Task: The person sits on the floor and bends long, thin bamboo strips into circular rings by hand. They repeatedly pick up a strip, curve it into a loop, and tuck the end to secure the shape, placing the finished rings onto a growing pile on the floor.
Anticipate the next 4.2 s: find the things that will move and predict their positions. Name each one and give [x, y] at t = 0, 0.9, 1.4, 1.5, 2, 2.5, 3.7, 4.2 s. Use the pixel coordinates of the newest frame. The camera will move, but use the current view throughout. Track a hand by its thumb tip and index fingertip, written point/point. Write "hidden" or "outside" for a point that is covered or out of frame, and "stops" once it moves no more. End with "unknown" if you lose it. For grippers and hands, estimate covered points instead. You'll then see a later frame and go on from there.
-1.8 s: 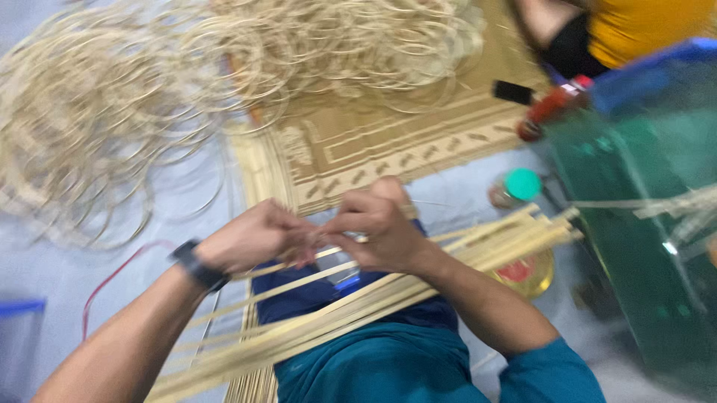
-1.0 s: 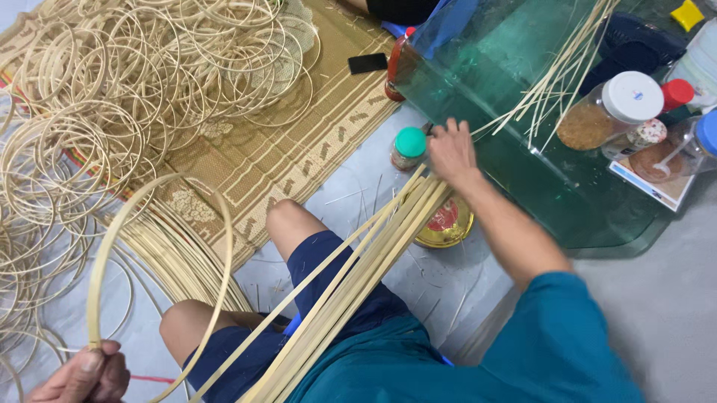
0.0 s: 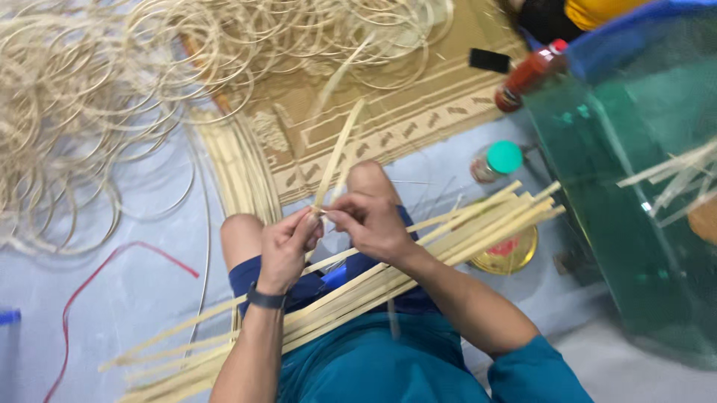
bamboo strip ring: [339, 157] [259, 163] [247, 125] [262, 133] [263, 157] [276, 166] [329, 180] [307, 176]
thin bamboo binding strip: [336, 213] [286, 201] [326, 199] [302, 205] [279, 205] [293, 227] [300, 233] [277, 196]
bundle of flat bamboo strips: [358, 293] [358, 293] [318, 321] [298, 333] stops
left hand: [314, 217]/[325, 218] [234, 194]/[247, 191] [245, 190]/[258, 187] [265, 196]/[277, 192] [262, 227]/[271, 214] [267, 228]/[279, 224] [294, 228]/[306, 227] [296, 237]/[300, 229]
right hand: [330, 214]/[329, 211] [441, 214]/[442, 222] [514, 205]/[531, 189] [447, 202]/[463, 172] [296, 216]/[300, 214] [309, 226]/[312, 226] [326, 229]/[331, 235] [284, 205]/[280, 212]

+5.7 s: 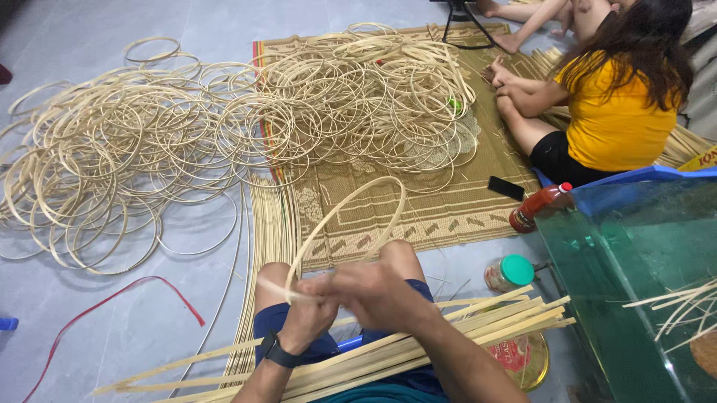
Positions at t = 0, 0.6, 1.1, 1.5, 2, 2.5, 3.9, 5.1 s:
bamboo strip ring: [347, 235] [386, 236] [345, 224] [403, 249] [328, 200] [346, 211] [301, 300] [284, 320]
thin bamboo binding strip: [303, 296] [341, 250] [310, 313] [364, 315] [346, 270] [319, 272] [328, 298] [323, 346]
left hand: [339, 284]/[345, 281] [350, 292]/[359, 291] [324, 281]/[333, 276] [354, 305]/[365, 306] [328, 266]/[335, 260] [315, 268]/[313, 244] [323, 294]/[329, 289] [337, 303]/[344, 296]
right hand: [342, 296]/[334, 292] [339, 265]/[336, 267] [339, 305]/[330, 296] [361, 257]/[339, 266] [388, 254]/[379, 249] [342, 294]/[336, 291] [334, 296]/[332, 295] [338, 321]/[333, 312]

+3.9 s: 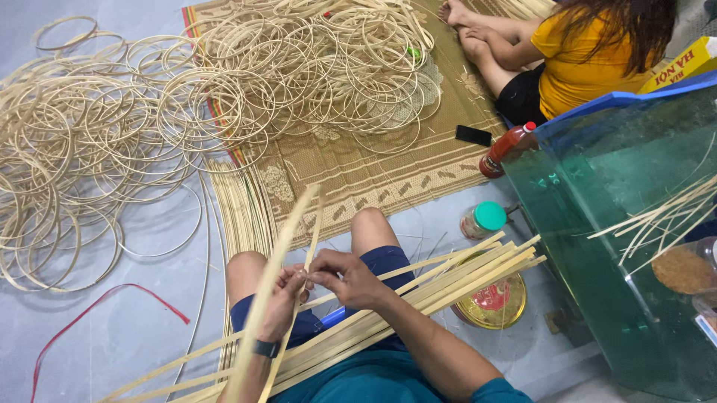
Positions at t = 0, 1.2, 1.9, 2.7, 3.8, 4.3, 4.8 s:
bamboo strip ring: [280, 285] [264, 309] [288, 329] [302, 298] [311, 236] [335, 231] [398, 295]
thin bamboo binding strip: [308, 280] [308, 328] [290, 251] [279, 226] [297, 317] [325, 267] [331, 154]
left hand: [303, 275]/[310, 270] [319, 283]/[325, 274] [318, 275]/[331, 285] [287, 254]/[290, 257] [283, 241]/[285, 230] [268, 247]/[269, 239] [294, 270]/[296, 281]
right hand: [311, 277]/[309, 277] [319, 302]/[312, 295] [327, 279]/[334, 275] [372, 246]/[369, 246] [287, 291]/[309, 306] [314, 261]/[315, 277] [337, 160]/[333, 171]

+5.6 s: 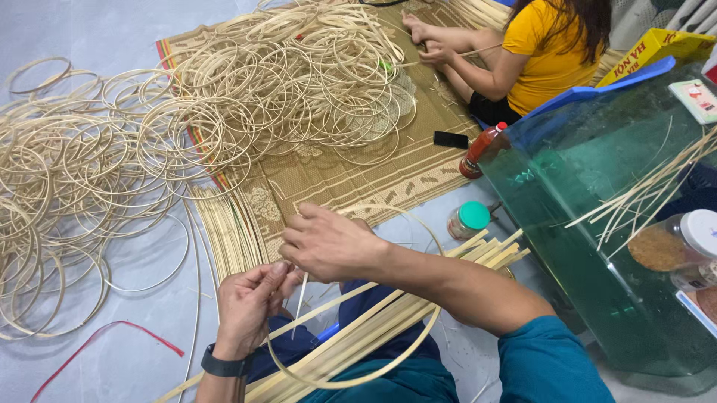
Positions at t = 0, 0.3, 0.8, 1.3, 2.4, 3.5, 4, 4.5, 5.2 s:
bamboo strip ring: [353, 297] [348, 311] [349, 308] [353, 303] [291, 199] hidden hidden hidden hidden
bamboo strip ring: [330, 305] [330, 305] [330, 305] [330, 305] [330, 305] [330, 328] [299, 284] [334, 280] [268, 273]
thin bamboo binding strip: [303, 291] [290, 297] [282, 289] [330, 232] [408, 165] [363, 158] [458, 193] [575, 164] [443, 136]
left hand: [278, 265]/[292, 275] [269, 251]/[291, 286] [249, 248]/[284, 284] [275, 252]/[284, 277] [191, 234]/[210, 251] [308, 342]/[304, 339] [298, 301]/[299, 300] [220, 343]/[217, 347] [29, 348]/[28, 342]
right hand: [293, 265]/[295, 247] [294, 273]/[305, 261] [287, 272]/[301, 258] [311, 239]/[346, 235] [383, 160]/[368, 170] [350, 176]/[345, 182] [445, 183]/[431, 188] [548, 160]/[558, 157] [433, 131]/[443, 109]

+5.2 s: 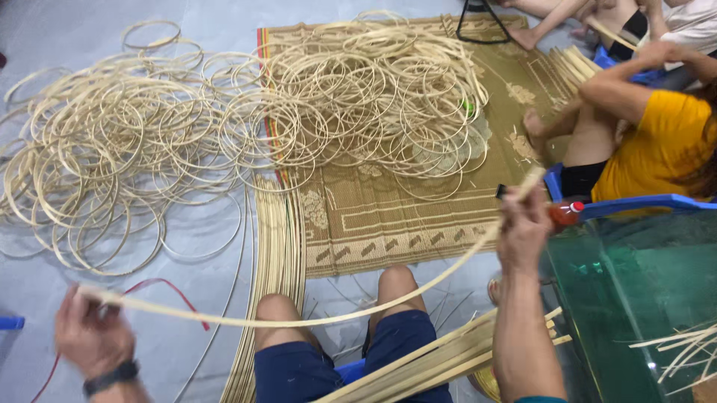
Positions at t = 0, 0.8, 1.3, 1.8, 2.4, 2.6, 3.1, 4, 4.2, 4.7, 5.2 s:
bamboo strip ring: [325, 320] [304, 297] [307, 292] [311, 290] [316, 282] [324, 275] [329, 279] [338, 284] [345, 279] [350, 280] [340, 251]
thin bamboo binding strip: [521, 207] [381, 222] [360, 257] [358, 262] [353, 249] [352, 263] [340, 299] [332, 260] [325, 234] [366, 267] [323, 254]
left hand: [78, 297]/[79, 291] [315, 257]/[314, 270] [320, 268]/[319, 277] [325, 270]/[325, 283] [322, 265]/[322, 279] [316, 262]/[320, 276] [321, 274]/[323, 286] [336, 287]/[341, 297] [337, 286]/[329, 304] [334, 288]/[333, 302] [324, 273]/[328, 276]
right hand: [512, 200]/[530, 180] [335, 272]/[306, 277] [340, 272]/[344, 259] [342, 271]/[342, 264] [361, 267]/[354, 269] [364, 282]/[350, 294] [349, 315]/[339, 329] [343, 278]/[344, 266] [325, 265]/[326, 265] [352, 244]/[345, 256] [340, 283]/[338, 276]

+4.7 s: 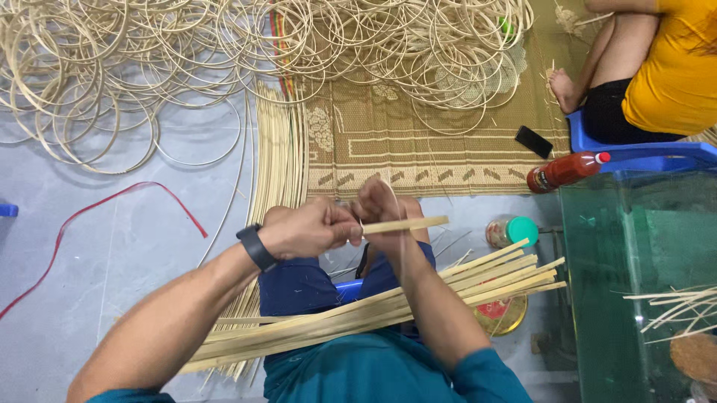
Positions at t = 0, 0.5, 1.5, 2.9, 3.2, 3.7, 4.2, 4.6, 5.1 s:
bamboo strip ring: [381, 227] [378, 196] [348, 173] [345, 184] [423, 219] [362, 187] [419, 180] [376, 226] [396, 277]
thin bamboo binding strip: [394, 213] [352, 194] [325, 215] [339, 221] [361, 240] [339, 219] [355, 202] [363, 220] [363, 183]
left hand: [359, 231]/[356, 246] [350, 214]/[354, 219] [344, 228]/[350, 225] [320, 218]/[329, 218] [369, 258]/[377, 260] [329, 216]/[336, 200] [361, 214]/[360, 191] [353, 220]/[349, 209] [357, 212]/[360, 208]
right hand: [381, 185]/[372, 198] [369, 228]/[366, 221] [355, 221]/[351, 214] [360, 241]/[357, 242] [345, 213]/[340, 219] [355, 236]/[353, 233] [357, 200]/[340, 198] [363, 203]/[364, 203] [365, 188]/[366, 178]

